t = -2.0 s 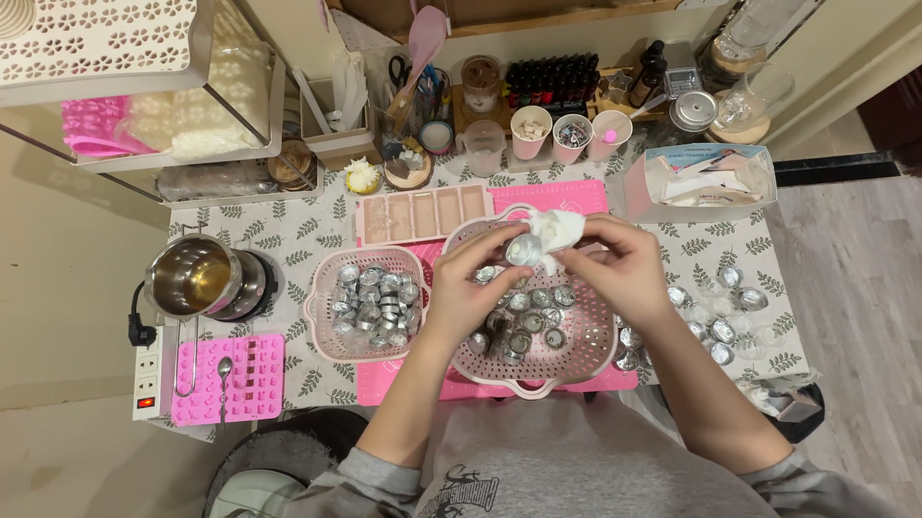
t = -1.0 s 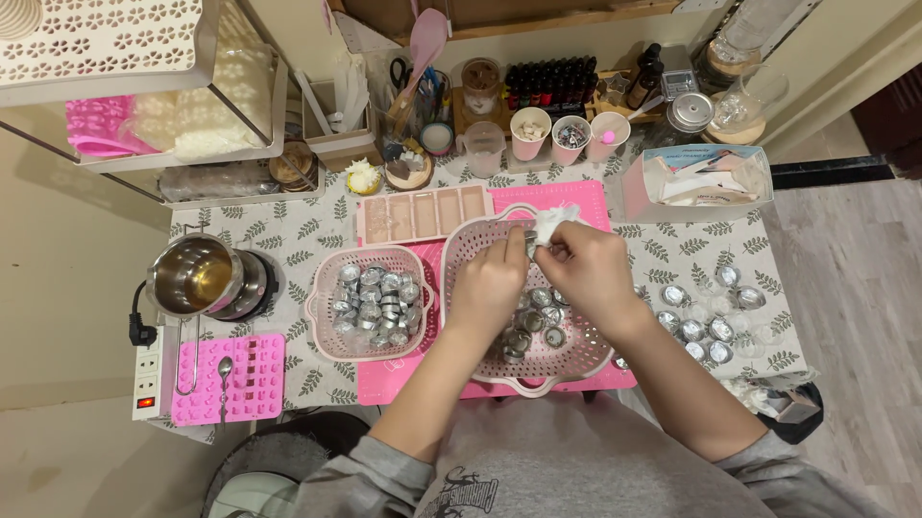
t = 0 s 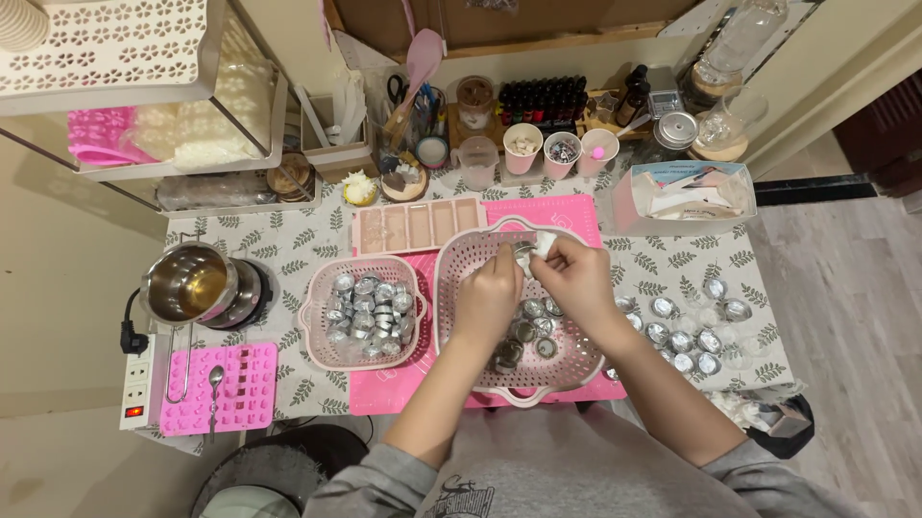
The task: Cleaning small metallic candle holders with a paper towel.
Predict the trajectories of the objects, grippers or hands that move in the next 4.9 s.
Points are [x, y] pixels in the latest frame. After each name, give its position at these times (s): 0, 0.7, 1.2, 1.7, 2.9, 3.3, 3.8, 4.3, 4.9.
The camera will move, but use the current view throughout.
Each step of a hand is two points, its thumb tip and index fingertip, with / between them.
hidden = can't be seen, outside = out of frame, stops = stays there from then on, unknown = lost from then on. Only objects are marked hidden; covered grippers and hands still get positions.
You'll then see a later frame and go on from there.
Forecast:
crumpled white paper towel: [543, 245] [546, 245] [541, 236] [535, 232] [534, 229] [520, 226] [538, 222] [535, 235] [547, 239]
left hand: [516, 262]/[507, 246] [515, 264]/[513, 248] [516, 261]/[511, 243] [516, 257]/[513, 239] [514, 257]/[512, 245] [501, 264]/[500, 260] [509, 261]/[514, 240] [510, 264]/[515, 244] [533, 269]/[535, 234]

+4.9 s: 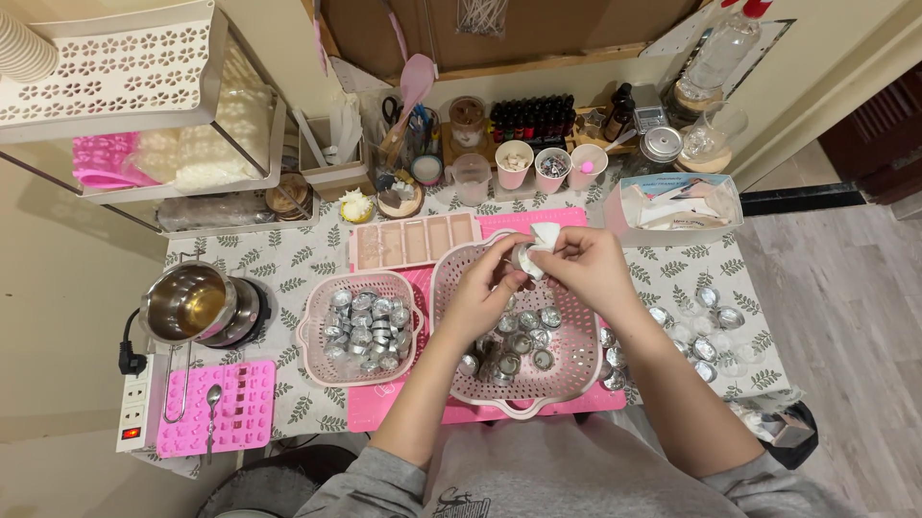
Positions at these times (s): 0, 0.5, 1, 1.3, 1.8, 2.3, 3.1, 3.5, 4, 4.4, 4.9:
small metal candle cup: [521, 258] [504, 263] [496, 266] [501, 264] [502, 268] [497, 270] [495, 270] [500, 269] [505, 272] [512, 275] [517, 276]
crumpled white paper towel: [540, 246] [599, 229] [533, 285] [510, 274] [503, 284] [504, 287] [509, 293] [532, 281] [520, 290] [517, 292] [544, 282]
left hand: [527, 276]/[529, 241] [489, 268]/[510, 238] [468, 247]/[511, 258] [483, 247]/[512, 251] [490, 255]/[507, 259] [486, 251]/[501, 265] [480, 249]/[503, 267] [483, 236]/[519, 249] [493, 239]/[524, 247] [502, 248]/[531, 255] [501, 240]/[534, 247]
right hand: [535, 257]/[543, 263] [593, 236]/[603, 229] [526, 297]/[537, 274] [517, 297]/[517, 275] [508, 296]/[501, 268] [504, 298]/[495, 267] [503, 307]/[494, 269] [527, 301]/[513, 271] [520, 308]/[503, 270] [524, 311]/[509, 272] [543, 290]/[528, 261]

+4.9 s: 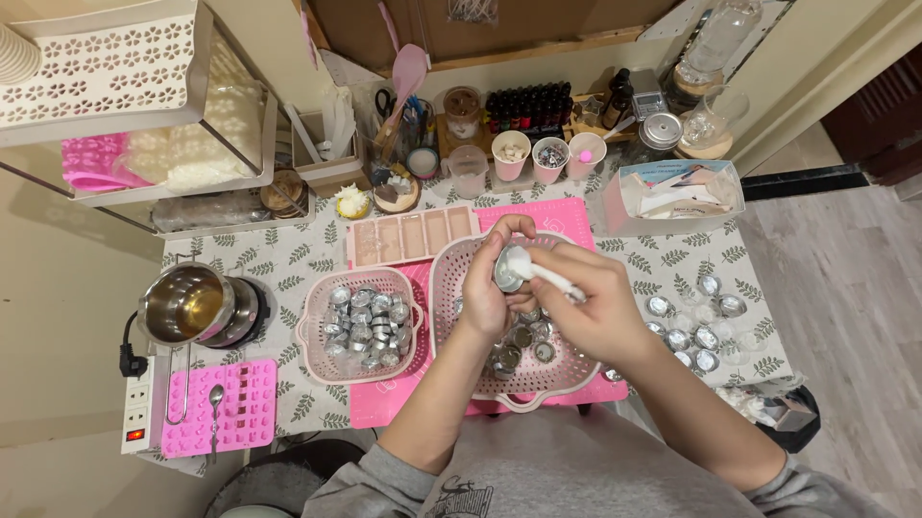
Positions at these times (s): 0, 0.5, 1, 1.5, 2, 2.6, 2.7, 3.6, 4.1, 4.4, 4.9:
crumpled white paper towel: [539, 273] [517, 285] [516, 292] [523, 283] [531, 296] [528, 295] [543, 296] [575, 284] [567, 254] [554, 260] [530, 263]
left hand: [495, 231]/[528, 237] [494, 239]/[519, 236] [494, 246]/[517, 238] [500, 238]/[529, 232] [512, 249]/[536, 241] [504, 235]/[531, 241] [512, 237]/[536, 237] [492, 263]/[527, 255] [480, 221]/[529, 242] [481, 221]/[543, 250] [497, 229]/[524, 259]
right hand: [538, 281]/[522, 252] [525, 299]/[508, 267] [523, 303]/[501, 280] [530, 297]/[514, 263] [538, 309]/[517, 285] [536, 310]/[512, 281] [547, 304]/[526, 279] [589, 299]/[608, 233] [589, 250]/[577, 249] [553, 285]/[556, 248] [538, 281]/[519, 253]

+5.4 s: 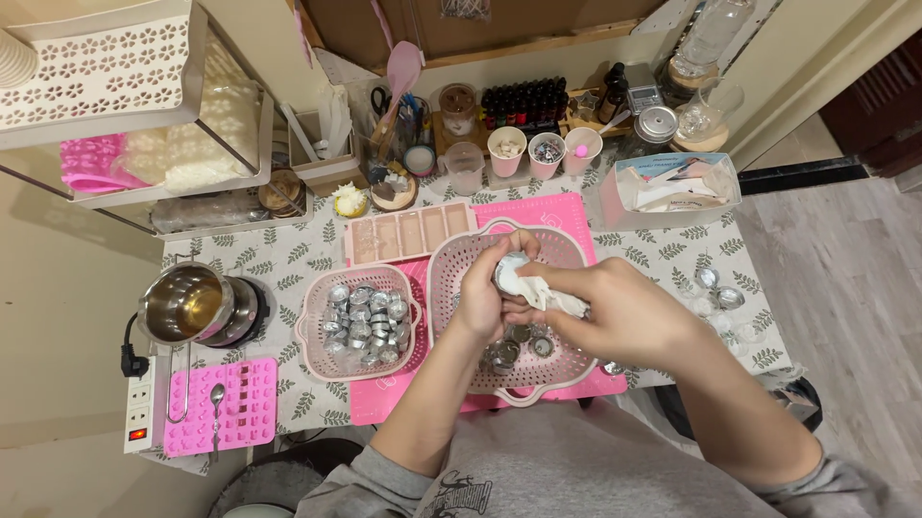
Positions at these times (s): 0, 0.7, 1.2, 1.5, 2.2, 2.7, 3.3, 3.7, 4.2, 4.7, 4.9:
small metal candle cup: [511, 270] [506, 263] [499, 260] [492, 260] [524, 291] [487, 266] [494, 261] [504, 251] [522, 246] stops
crumpled white paper towel: [533, 288] [515, 289] [519, 275] [511, 293] [534, 287] [545, 240] [562, 257] [558, 233] [548, 252] [542, 258] [540, 261]
left hand: [503, 235]/[530, 256] [496, 234]/[513, 251] [474, 224]/[510, 243] [470, 241]/[492, 245] [518, 258]/[527, 288] [482, 225]/[502, 271] [480, 218]/[506, 250] [490, 214]/[514, 238] [509, 219]/[530, 229] [513, 228]/[524, 243] [516, 226]/[528, 247]
right hand: [536, 324]/[504, 267] [522, 293]/[491, 266] [523, 293]/[490, 273] [512, 293]/[483, 288] [557, 307]/[538, 290] [572, 261]/[526, 227] [546, 282]/[540, 245] [563, 244]/[548, 218] [561, 265]/[538, 236] [554, 278]/[554, 259] [555, 281]/[549, 262]

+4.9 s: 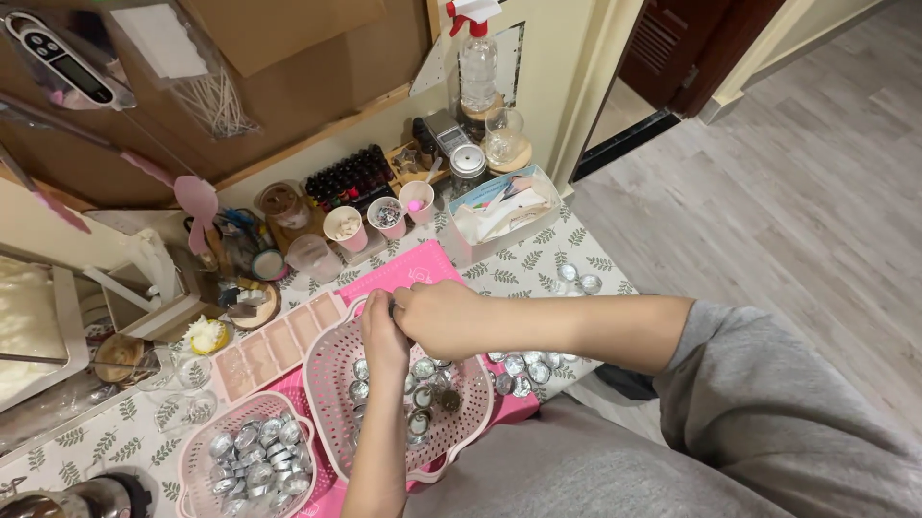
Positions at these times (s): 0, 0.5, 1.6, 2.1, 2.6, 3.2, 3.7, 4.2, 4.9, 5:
small metal candle cup: [395, 307] [392, 314] [384, 302] [437, 291] [458, 314] [463, 321] stops
crumpled white paper towel: [399, 320] [406, 321] [460, 266] [501, 265] [518, 279] [513, 277] [491, 274] [495, 270] [504, 279] [504, 279]
left hand: [377, 291]/[397, 305] [374, 301]/[390, 313] [356, 292]/[391, 286] [418, 279]/[438, 279] [453, 299]/[452, 300] [460, 293]/[455, 289] [491, 279]/[491, 281] [498, 281]/[501, 281] [504, 279]/[501, 269] [503, 279]/[500, 269]
right hand: [425, 331]/[414, 315] [407, 326]/[409, 333] [456, 263]/[450, 263] [499, 257]/[496, 263] [518, 269]/[514, 273] [518, 271]/[517, 271] [501, 290]/[500, 283] [508, 263]/[506, 283] [510, 275]/[507, 283] [510, 280]/[505, 285]

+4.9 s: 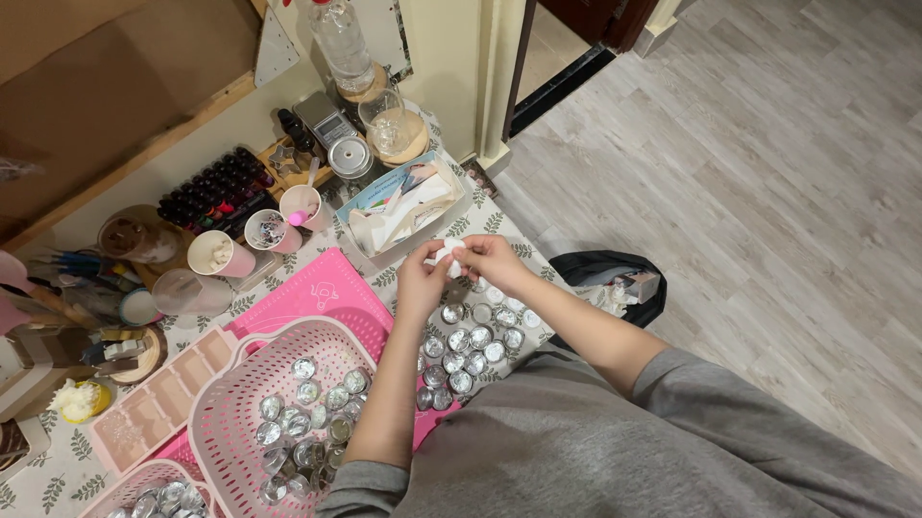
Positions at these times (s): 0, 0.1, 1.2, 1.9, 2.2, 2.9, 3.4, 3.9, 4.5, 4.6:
crumpled white paper towel: [448, 256] [448, 256] [425, 261] [425, 261] [425, 261] [425, 261] [425, 261] [425, 261] hidden hidden
flat white paper towel sheet: hidden hidden [386, 227] [386, 227] [383, 229] [376, 198] [418, 108] [406, 145] [326, 268] [313, 298]
left hand: [448, 255]/[445, 244] [448, 255]/[444, 245] [421, 291]/[408, 277] [376, 312]/[373, 298] [397, 299]/[394, 287] [454, 295]/[449, 273] [465, 291]/[458, 267] [427, 230]/[397, 196] [338, 291]/[341, 280] [328, 305]/[330, 290]
right hand: [454, 250]/[453, 259] [455, 256]/[451, 261] [411, 209]/[405, 201] [416, 241]/[405, 224] [406, 219]/[406, 217] [393, 158]/[395, 154] [468, 58]/[473, 74] [448, 82]/[444, 96] [326, 223]/[335, 216] [307, 266]/[314, 256]

